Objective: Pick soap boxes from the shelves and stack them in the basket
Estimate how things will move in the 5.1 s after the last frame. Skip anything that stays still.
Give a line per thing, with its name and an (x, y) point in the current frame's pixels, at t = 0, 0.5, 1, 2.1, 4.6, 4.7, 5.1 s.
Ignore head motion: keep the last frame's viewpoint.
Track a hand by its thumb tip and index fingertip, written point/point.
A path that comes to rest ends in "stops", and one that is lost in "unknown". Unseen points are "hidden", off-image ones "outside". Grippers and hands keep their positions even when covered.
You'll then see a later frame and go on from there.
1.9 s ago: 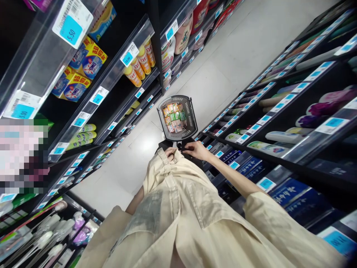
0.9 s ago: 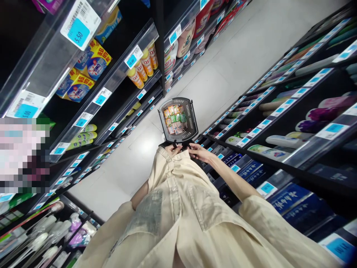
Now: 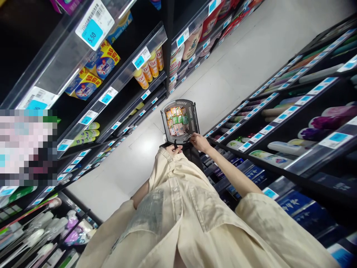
left hand: (181, 146)/(182, 148) (174, 139)/(178, 146) (144, 157)/(146, 164) unknown
right hand: (189, 142)/(190, 144) (200, 138)/(197, 139) (202, 155)/(204, 163) unknown

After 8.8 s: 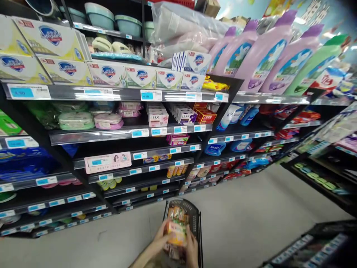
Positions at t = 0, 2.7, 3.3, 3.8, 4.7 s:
orange-yellow soap pack: (177, 234) (179, 225) (159, 222) (160, 224) (161, 227)
left hand: (178, 231)/(176, 215) (176, 238)/(188, 230) (161, 225)/(156, 208) (154, 213)/(155, 210) (152, 213)/(154, 214)
right hand: (187, 219)/(181, 224) (191, 213)/(174, 208) (169, 219)/(170, 212) (169, 218)/(167, 214) (172, 218)/(168, 217)

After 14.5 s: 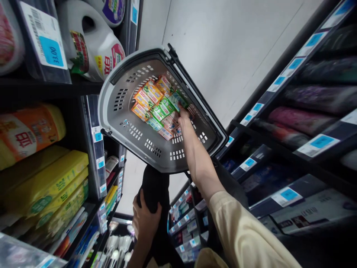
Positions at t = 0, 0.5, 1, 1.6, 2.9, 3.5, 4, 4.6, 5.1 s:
green soap pack: hidden (183, 122) outside hidden hidden hidden hidden hidden hidden

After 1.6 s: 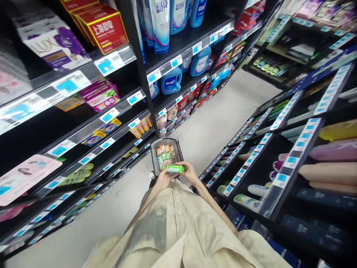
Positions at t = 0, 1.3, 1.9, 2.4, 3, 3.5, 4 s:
green soap pack: (176, 168) (168, 188) (153, 198) (175, 193) (189, 185) (189, 180) (177, 182)
left hand: (168, 165)/(171, 162) (161, 208)/(160, 177) (149, 219)/(156, 183) (172, 207)/(177, 180) (174, 197)/(182, 183) (176, 197)/(180, 180) (177, 203)/(173, 178)
right hand: (175, 173)/(177, 166) (171, 208)/(176, 175) (155, 207)/(155, 185) unknown

